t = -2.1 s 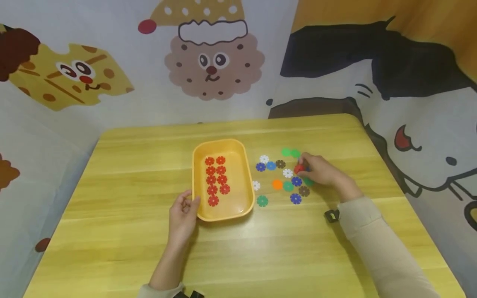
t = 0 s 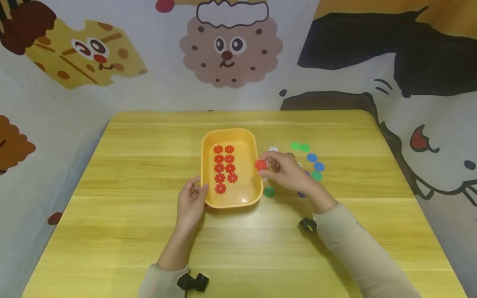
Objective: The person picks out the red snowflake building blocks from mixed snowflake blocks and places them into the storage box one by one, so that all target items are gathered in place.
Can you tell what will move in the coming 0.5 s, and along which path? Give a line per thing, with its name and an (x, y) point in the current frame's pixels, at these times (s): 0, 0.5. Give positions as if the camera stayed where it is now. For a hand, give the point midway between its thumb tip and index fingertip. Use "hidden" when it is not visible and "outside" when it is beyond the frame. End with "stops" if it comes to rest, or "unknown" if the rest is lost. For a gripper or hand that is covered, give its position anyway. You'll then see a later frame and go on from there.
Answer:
red snowflake block: (261, 165) (236, 173)
right hand: (260, 169) (235, 176)

